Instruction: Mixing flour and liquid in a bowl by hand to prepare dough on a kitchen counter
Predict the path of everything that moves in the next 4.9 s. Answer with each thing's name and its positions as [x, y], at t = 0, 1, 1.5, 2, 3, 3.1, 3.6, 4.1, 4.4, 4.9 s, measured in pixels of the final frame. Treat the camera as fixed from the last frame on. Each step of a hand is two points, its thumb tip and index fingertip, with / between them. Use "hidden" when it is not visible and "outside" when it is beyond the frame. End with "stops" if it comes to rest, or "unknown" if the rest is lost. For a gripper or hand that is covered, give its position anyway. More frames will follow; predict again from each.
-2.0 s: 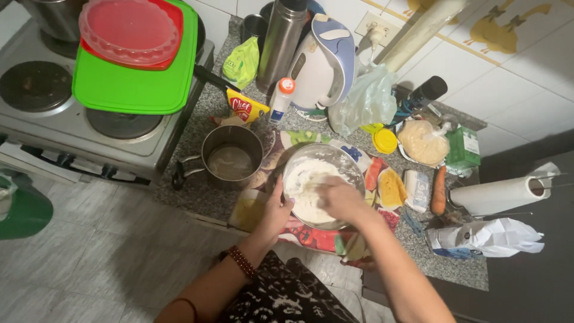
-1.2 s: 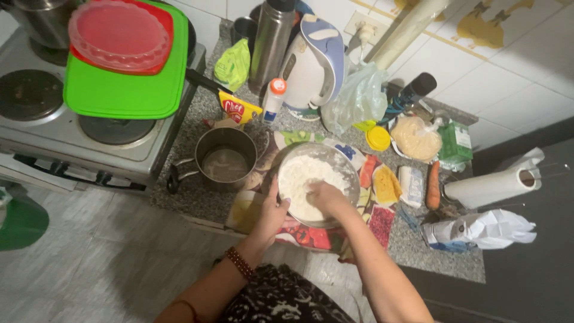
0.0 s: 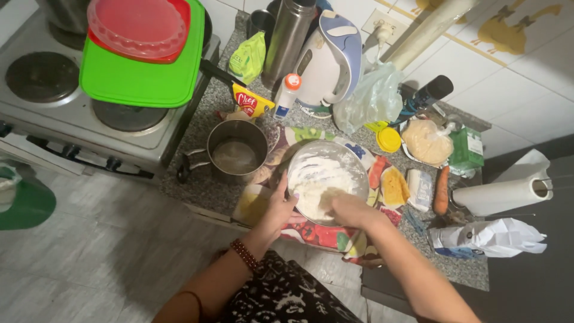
right hand: [328, 215]/[329, 214] [309, 171]/[329, 168] [312, 198]/[310, 185] [294, 185]/[301, 166] [296, 188]/[325, 181] [301, 191]/[321, 179] [311, 209]/[306, 200] [295, 196]/[291, 176] [318, 190]/[309, 176] [316, 220]/[310, 216]

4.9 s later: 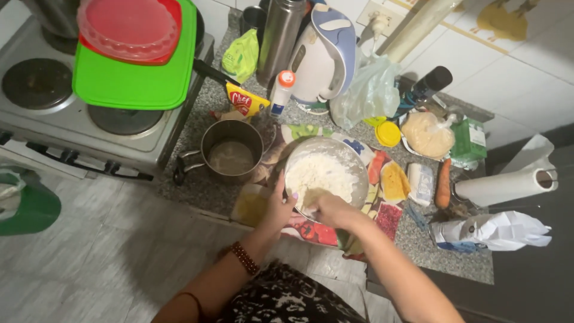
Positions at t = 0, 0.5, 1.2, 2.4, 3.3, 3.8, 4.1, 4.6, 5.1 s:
left hand: [301, 197]/[285, 172] [296, 195]/[283, 173] [296, 190]/[284, 168] [307, 186]/[291, 162] [294, 173]/[287, 152] [292, 162]/[291, 146] [292, 159]/[289, 148] [307, 145]/[308, 139] [325, 141]/[328, 136]
right hand: [315, 219]/[310, 215] [320, 187]/[326, 184] [312, 179]/[314, 162] [318, 208]/[318, 205] [303, 185]/[318, 171] [323, 213]/[324, 210] [305, 203]/[308, 201] [303, 167]/[324, 160] [339, 209]/[323, 198]

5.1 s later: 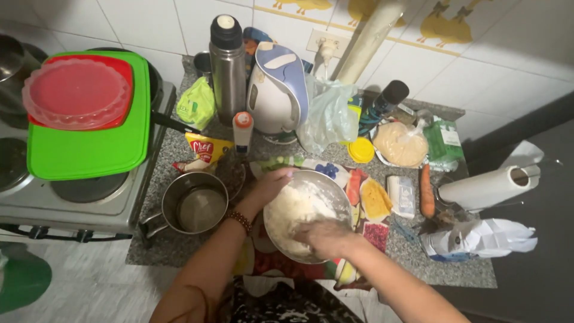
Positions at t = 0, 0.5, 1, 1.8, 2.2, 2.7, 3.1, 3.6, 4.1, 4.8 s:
small steel saucepan with black handle: [196, 204] [196, 204] [196, 204] [196, 204] [196, 204] [206, 199] [243, 203] [279, 200] [292, 203] [289, 198]
left hand: [293, 175]/[297, 168] [271, 191]/[268, 187] [293, 177]/[294, 172] [282, 188]/[285, 183] [219, 228]/[214, 214] [141, 202]/[153, 219] [193, 198]/[195, 224] [270, 195]/[254, 220] [296, 211]/[271, 226] [266, 191]/[257, 211]
right hand: [315, 247]/[298, 238] [271, 214]/[281, 192] [306, 242]/[304, 242] [307, 228]/[305, 222] [302, 239]/[298, 231] [337, 228]/[338, 215] [336, 231]/[338, 216] stops

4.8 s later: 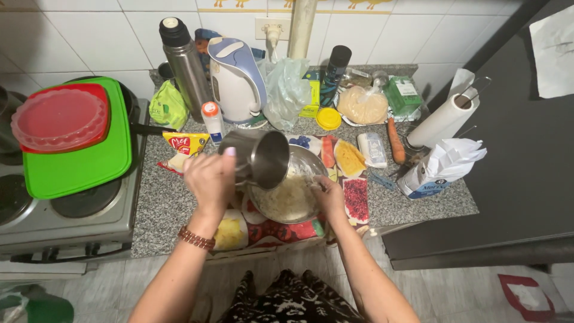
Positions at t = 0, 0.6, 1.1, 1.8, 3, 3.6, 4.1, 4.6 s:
steel mixing bowl: [288, 184] [288, 183] [289, 183] [285, 185] [281, 182] [288, 184] [292, 190] [299, 189]
small steel saucepan with black handle: [256, 159] [175, 186] [160, 190] stops
left hand: [230, 151]/[227, 172] [128, 207]/[146, 215] [176, 196]/[177, 198] [270, 216]/[245, 185] [272, 222]/[244, 184] [267, 218]/[250, 173] [261, 207]/[253, 164] [264, 200]/[260, 180]
right hand: [311, 188]/[310, 179] [312, 189]/[312, 179] [294, 190]/[304, 185] [273, 213]/[265, 203] [282, 191]/[280, 177] [264, 193]/[262, 175] [290, 211]/[287, 214] [262, 196]/[267, 179]

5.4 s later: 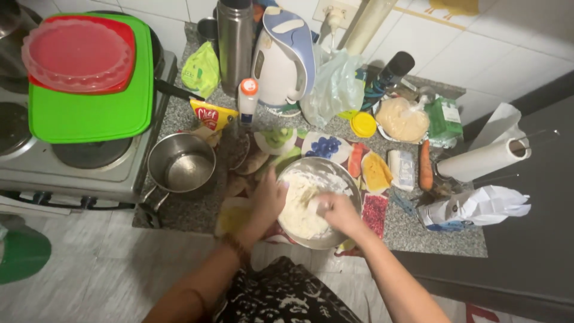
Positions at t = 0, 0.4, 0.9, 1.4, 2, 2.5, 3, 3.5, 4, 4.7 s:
steel mixing bowl: [318, 203] [316, 197] [321, 191] [319, 193] [318, 196] [310, 194] stops
flour dough: [304, 208] [297, 200] [305, 194] [306, 197] [300, 197] [299, 193] [295, 195] [290, 196] [295, 193] [294, 197]
left hand: [287, 183]/[276, 161] [281, 187]/[276, 173] [298, 151]/[301, 149] [286, 198]/[273, 170] [286, 176]/[298, 153] [292, 163]/[313, 148] [275, 185]/[270, 173] [287, 159]/[292, 152] stops
right hand: [310, 211]/[307, 202] [281, 189]/[298, 175] [310, 198]/[303, 191] [316, 208]/[310, 195] [286, 183]/[297, 169] [306, 225]/[294, 218] [283, 194]/[304, 179] [296, 188]/[293, 174] [303, 224]/[290, 215] [279, 189]/[280, 172]

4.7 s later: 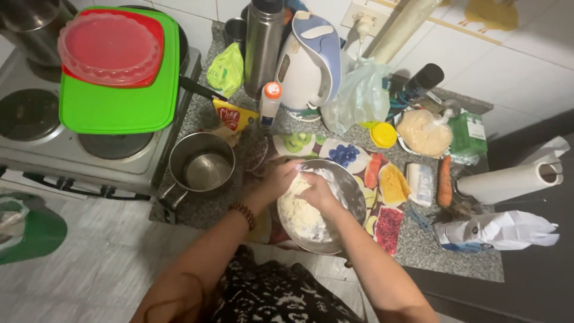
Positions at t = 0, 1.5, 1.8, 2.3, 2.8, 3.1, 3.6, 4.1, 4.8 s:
left hand: [299, 168]/[303, 161] [302, 170]/[302, 166] [307, 170]/[309, 164] [272, 193]/[274, 176] [280, 219]/[274, 192] [280, 218]/[275, 183] [283, 219]/[280, 183] [283, 213]/[282, 180] [285, 190]/[300, 167]
right hand: [290, 196]/[293, 179] [296, 200]/[298, 184] [316, 239]/[312, 233] [300, 229]/[302, 227] [325, 200]/[336, 194] [297, 201]/[309, 187] [311, 241]/[302, 230] [291, 214]/[300, 188] [324, 235]/[313, 223]

